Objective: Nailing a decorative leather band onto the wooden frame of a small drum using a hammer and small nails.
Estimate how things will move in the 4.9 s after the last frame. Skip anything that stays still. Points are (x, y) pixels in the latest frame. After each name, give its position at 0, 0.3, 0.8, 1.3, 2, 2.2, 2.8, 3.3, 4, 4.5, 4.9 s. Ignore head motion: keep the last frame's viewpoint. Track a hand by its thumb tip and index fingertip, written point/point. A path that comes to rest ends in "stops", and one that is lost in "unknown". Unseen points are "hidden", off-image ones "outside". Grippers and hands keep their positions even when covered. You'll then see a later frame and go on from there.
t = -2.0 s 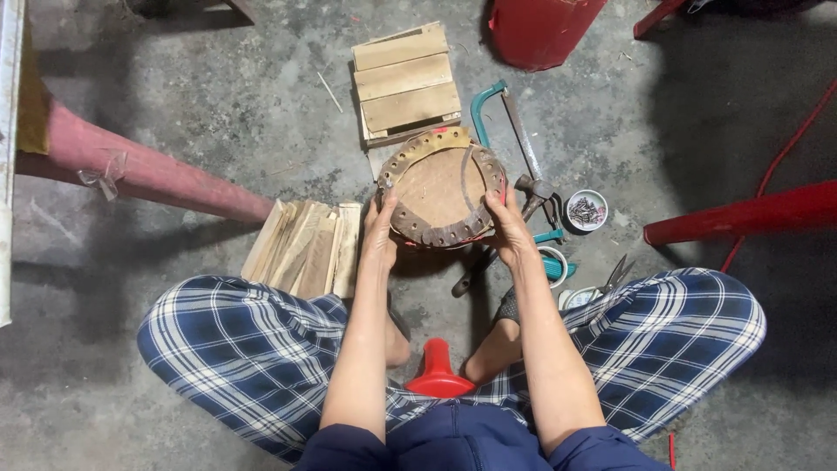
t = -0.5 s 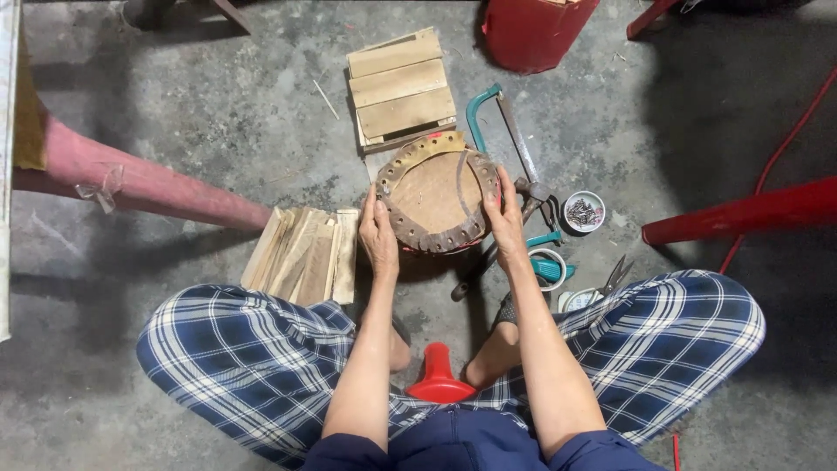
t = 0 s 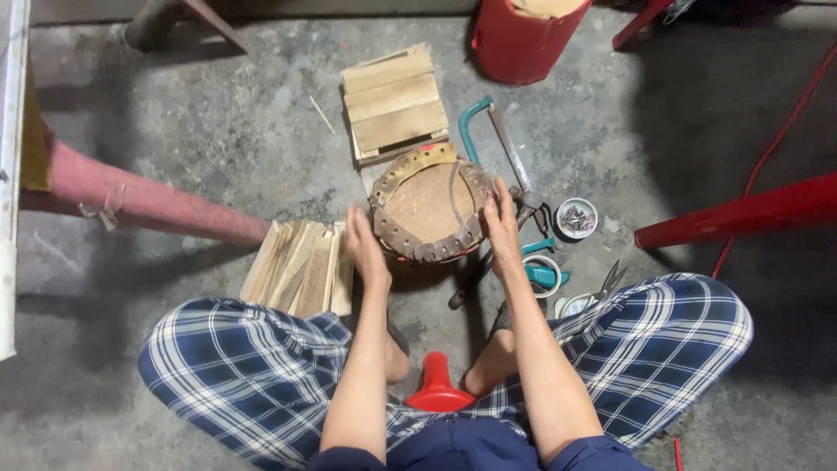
left hand: (357, 214)/(350, 205) (352, 223)/(339, 224) (358, 228)/(339, 235) (373, 222)/(351, 222) (383, 213)/(362, 207) (380, 211)/(365, 207) (381, 211)/(376, 212) (379, 203)/(373, 206) (342, 233)/(365, 231) (374, 224)/(397, 228) (382, 221)/(402, 225)
right hand: (487, 195)/(496, 177) (490, 191)/(495, 177) (486, 191)/(496, 177) (487, 192)/(490, 177) (481, 197)/(498, 183) (483, 201)/(502, 190) (487, 201)/(495, 192) (481, 197)/(493, 189) (491, 213)/(481, 211) (477, 226)/(482, 221) (483, 250)/(500, 251)

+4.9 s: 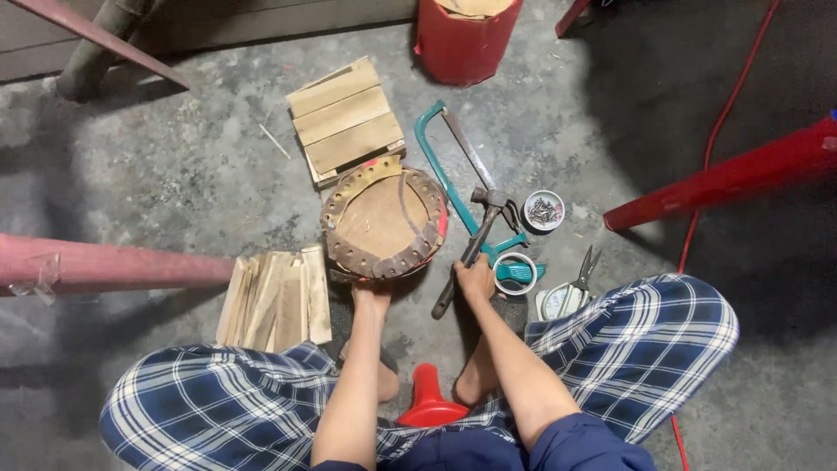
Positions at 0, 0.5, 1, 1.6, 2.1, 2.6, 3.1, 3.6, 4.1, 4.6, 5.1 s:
claw hammer with dark handle: (475, 243) (496, 214) (505, 191) (521, 262) (518, 251) (503, 208) (507, 226) (514, 254) (519, 295) (533, 278) (538, 275)
teal-framed hacksaw: (464, 177) (464, 177) (464, 177) (464, 177) (464, 177) (464, 177) (464, 177) (464, 177) (464, 177) (472, 194) (464, 191)
white tape roll: (514, 273) (514, 273) (514, 273) (514, 273) (514, 273) (514, 273) (514, 273) (506, 283) (488, 299) (494, 304) (496, 308)
small white cup of nails: (544, 211) (544, 211) (544, 211) (544, 211) (540, 220) (549, 215) (550, 233) stops
left hand: (347, 255)/(370, 255) (353, 273)/(369, 269) (358, 281)/(368, 276) (465, 284)/(453, 273) (477, 284)/(464, 295) (477, 285)/(465, 293) (478, 286)/(468, 294) (481, 292)/(467, 297) (480, 292)/(461, 292) (471, 293)/(462, 293) (471, 294)/(463, 295)
right hand: (458, 261)/(476, 259) (473, 240)/(481, 240) (490, 216)/(504, 214) (474, 238)/(476, 242) (526, 225)/(543, 219) (526, 229)/(556, 199) (476, 273)/(494, 261) (512, 266)/(511, 264) (494, 279)/(491, 271) (512, 277)/(528, 269) (505, 278)/(516, 273)

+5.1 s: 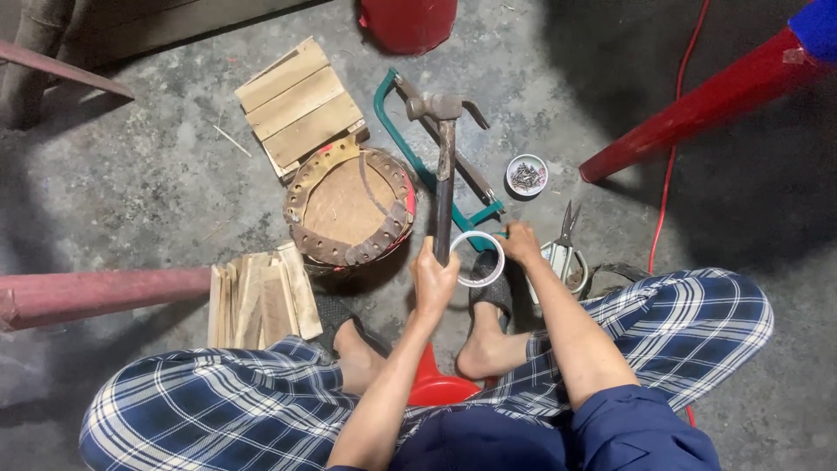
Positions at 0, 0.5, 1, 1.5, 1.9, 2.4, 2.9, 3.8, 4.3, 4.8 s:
claw hammer with dark handle: (445, 170) (443, 167) (449, 167) (445, 173) (450, 176) (455, 181) (452, 179) (455, 190) (407, 236) (407, 236)
teal-framed hacksaw: (441, 154) (443, 151) (565, 114) (591, 184) (560, 196) (547, 198) (533, 200) stops
white tape roll: (477, 259) (477, 256) (481, 255) (477, 258) (479, 261) (481, 255) (487, 230) (488, 241) stops
left hand: (453, 251)/(445, 253) (455, 249)/(447, 253) (457, 253)/(451, 250) (455, 252)/(446, 252) (455, 253)/(449, 254) (456, 247)/(453, 246) (463, 228)/(459, 228) (475, 261)/(470, 238) (264, 288)/(241, 283) (258, 271)/(256, 274)
right hand: (494, 235)/(504, 229) (504, 241)/(512, 220) (653, 212)/(666, 178) (594, 331)/(611, 320) (542, 414)/(556, 404) unknown

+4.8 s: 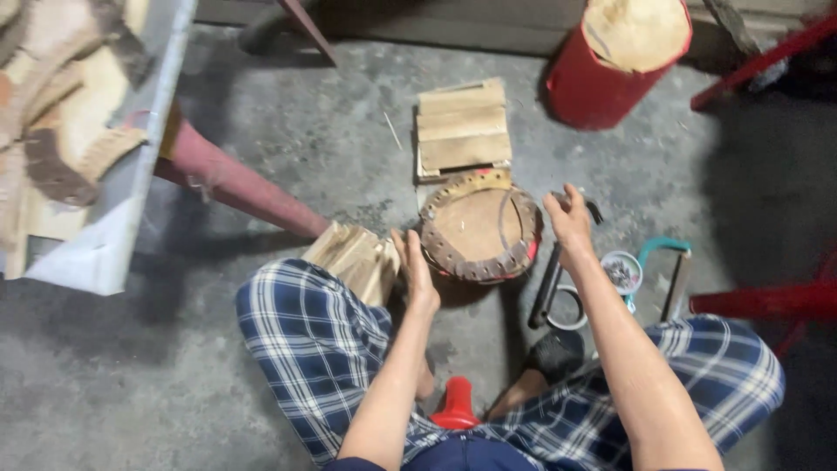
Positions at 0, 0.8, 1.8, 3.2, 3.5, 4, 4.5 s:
left hand: (407, 230)/(392, 233) (423, 229)/(406, 225) (431, 237)/(419, 218) (418, 262)/(429, 264) (421, 261)/(432, 263) (396, 253)/(404, 255) (447, 220)/(426, 202)
right hand: (544, 195)/(566, 186) (536, 203)/(542, 205) (532, 211)/(534, 207) (434, 253)/(452, 202) (435, 251)/(450, 206) (555, 203)/(568, 204) (542, 209)/(543, 202)

